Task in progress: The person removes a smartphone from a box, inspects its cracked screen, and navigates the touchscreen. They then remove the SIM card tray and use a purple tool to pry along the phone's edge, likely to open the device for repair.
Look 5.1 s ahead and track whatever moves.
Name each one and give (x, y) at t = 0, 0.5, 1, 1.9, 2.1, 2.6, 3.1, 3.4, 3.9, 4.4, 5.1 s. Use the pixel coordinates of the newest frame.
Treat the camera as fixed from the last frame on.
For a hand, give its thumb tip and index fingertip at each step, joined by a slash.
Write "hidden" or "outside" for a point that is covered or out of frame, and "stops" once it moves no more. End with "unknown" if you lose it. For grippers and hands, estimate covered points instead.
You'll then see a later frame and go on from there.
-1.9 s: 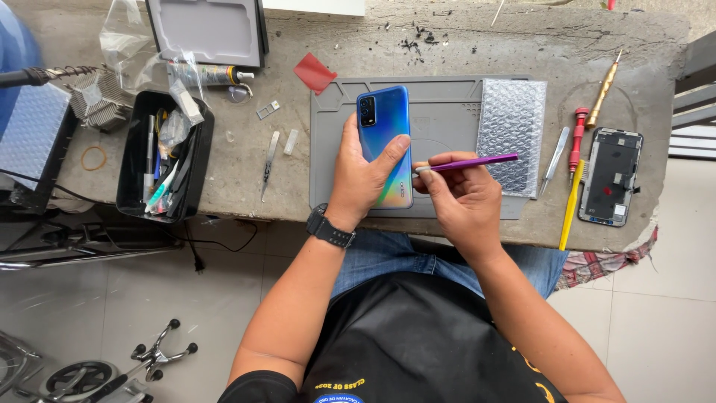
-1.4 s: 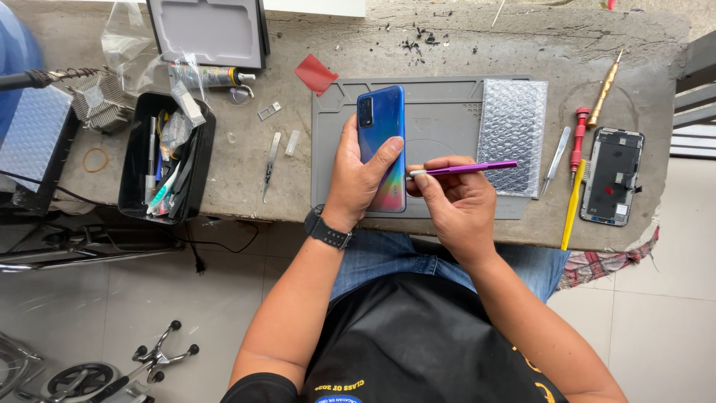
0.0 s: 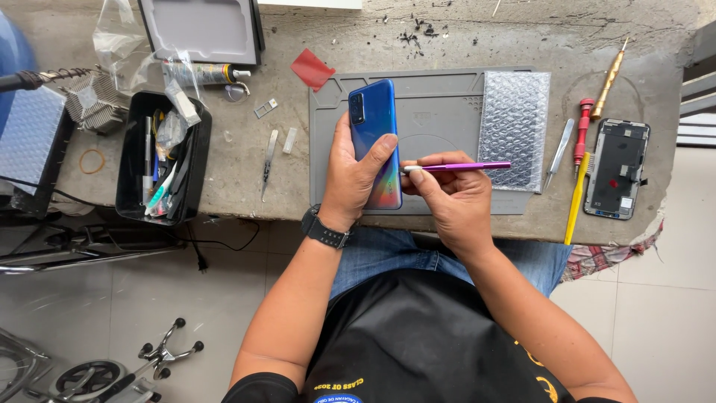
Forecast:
purple pry tool: (458, 167) (456, 167) (457, 177) (462, 171) (456, 170) (464, 174) (460, 183) (462, 182) (454, 176) (461, 181) (462, 186)
left hand: (391, 136)/(361, 104) (387, 136)/(360, 106) (413, 144)/(362, 106) (406, 136)/(360, 101) (402, 136)/(362, 102) (407, 139)/(360, 102) (409, 138)/(360, 101) (406, 135)/(360, 100) (395, 133)/(359, 104) stops
right hand: (414, 170)/(421, 161) (412, 171)/(421, 162) (420, 171)/(424, 167) (419, 175)/(424, 169) (416, 176)/(422, 169) (420, 178)/(426, 171) (420, 185)/(423, 178) (421, 186)/(421, 179) (414, 183)/(419, 174) (417, 183)/(424, 176) (421, 188)/(424, 180)

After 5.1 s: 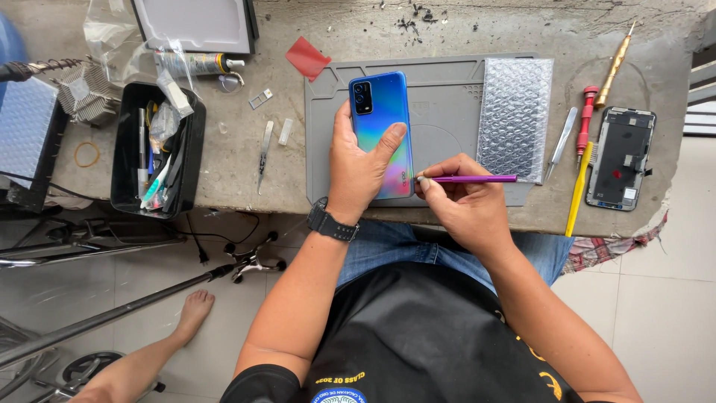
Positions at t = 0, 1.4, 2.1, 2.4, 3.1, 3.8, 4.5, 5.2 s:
purple pry tool: (465, 179) (461, 176) (465, 175) (465, 173) (467, 153) (457, 156) (454, 159) (471, 154)
right hand: (423, 182)/(427, 174) (418, 182)/(424, 173) (423, 174)/(425, 167) (424, 172)/(428, 165) (423, 154)/(427, 148) (414, 160)/(419, 151) (413, 162)/(418, 152) (426, 152)/(429, 146)

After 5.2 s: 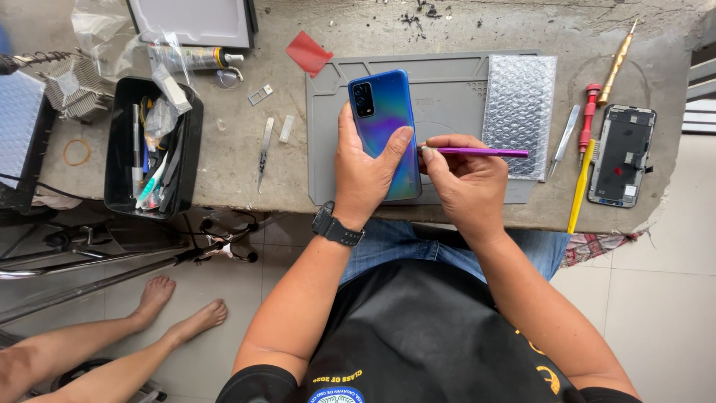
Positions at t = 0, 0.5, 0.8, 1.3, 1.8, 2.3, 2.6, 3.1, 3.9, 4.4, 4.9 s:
blue smartphone: (385, 135) (387, 136) (386, 138) (387, 141) (387, 140) (391, 143) stops
left hand: (415, 128)/(365, 92) (415, 133)/(364, 93) (414, 134)/(366, 93) (408, 136)/(371, 92) (416, 135)/(367, 95) (419, 139)/(372, 96) (415, 140)/(372, 95) (406, 138)/(375, 94) (418, 142)/(373, 98) (420, 144)/(377, 95) (409, 138)/(379, 93)

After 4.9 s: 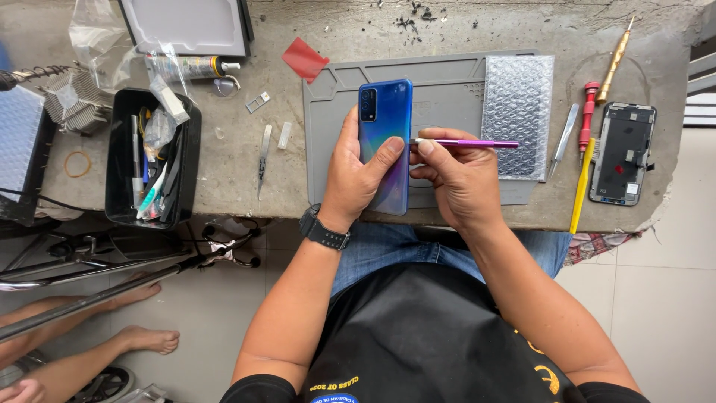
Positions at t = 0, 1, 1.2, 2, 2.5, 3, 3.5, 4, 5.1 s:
purple pry tool: (465, 143) (478, 140) (477, 139) (466, 141) (483, 137) (480, 136) (478, 141) (478, 140) (483, 136)
left hand: (403, 137)/(373, 93) (415, 144)/(369, 99) (415, 144)/(370, 98) (410, 143)/(375, 95) (420, 144)/(373, 100) stops
right hand: (422, 144)/(425, 134) (427, 138)/(432, 129) (426, 136)/(432, 127) (425, 141)/(426, 130) (435, 134)/(441, 125) (432, 133)/(437, 123) (430, 136)/(437, 123) (429, 135)/(436, 122) (434, 130)/(440, 119)

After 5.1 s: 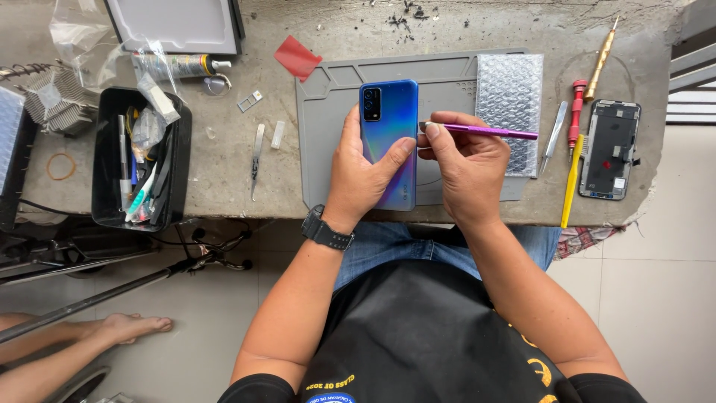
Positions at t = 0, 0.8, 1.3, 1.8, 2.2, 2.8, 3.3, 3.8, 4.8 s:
right hand: (429, 126)/(435, 115) (429, 127)/(433, 119) (423, 127)/(429, 114) (425, 127)/(432, 117) (420, 130)/(427, 117) (432, 124)/(435, 115) (430, 121)/(432, 113) (423, 122)/(428, 111) (414, 121)/(420, 110)

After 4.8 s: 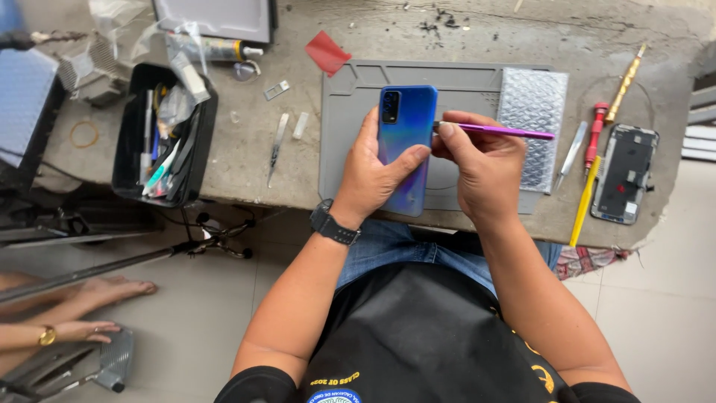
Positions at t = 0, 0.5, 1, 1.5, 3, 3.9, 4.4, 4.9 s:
blue smartphone: (403, 149) (407, 151) (400, 145) (401, 142) (384, 133) (392, 130) stops
purple pry tool: (494, 131) (491, 138) (482, 149) (478, 169) (463, 182) (477, 189) (476, 188) (475, 182)
left hand: (432, 147)/(396, 95) (429, 150)/(387, 100) (417, 133)/(384, 95) (416, 127)/(384, 93) (392, 114)/(373, 87) (406, 115)/(370, 86) (405, 114)/(371, 86) (409, 115)/(381, 87)
right hand: (442, 124)/(449, 115) (439, 130)/(443, 120) (431, 146)/(435, 138) (430, 167)/(430, 157) (420, 188)/(420, 177) (424, 186)/(428, 176) (422, 186)/(428, 172) (429, 186)/(432, 173)

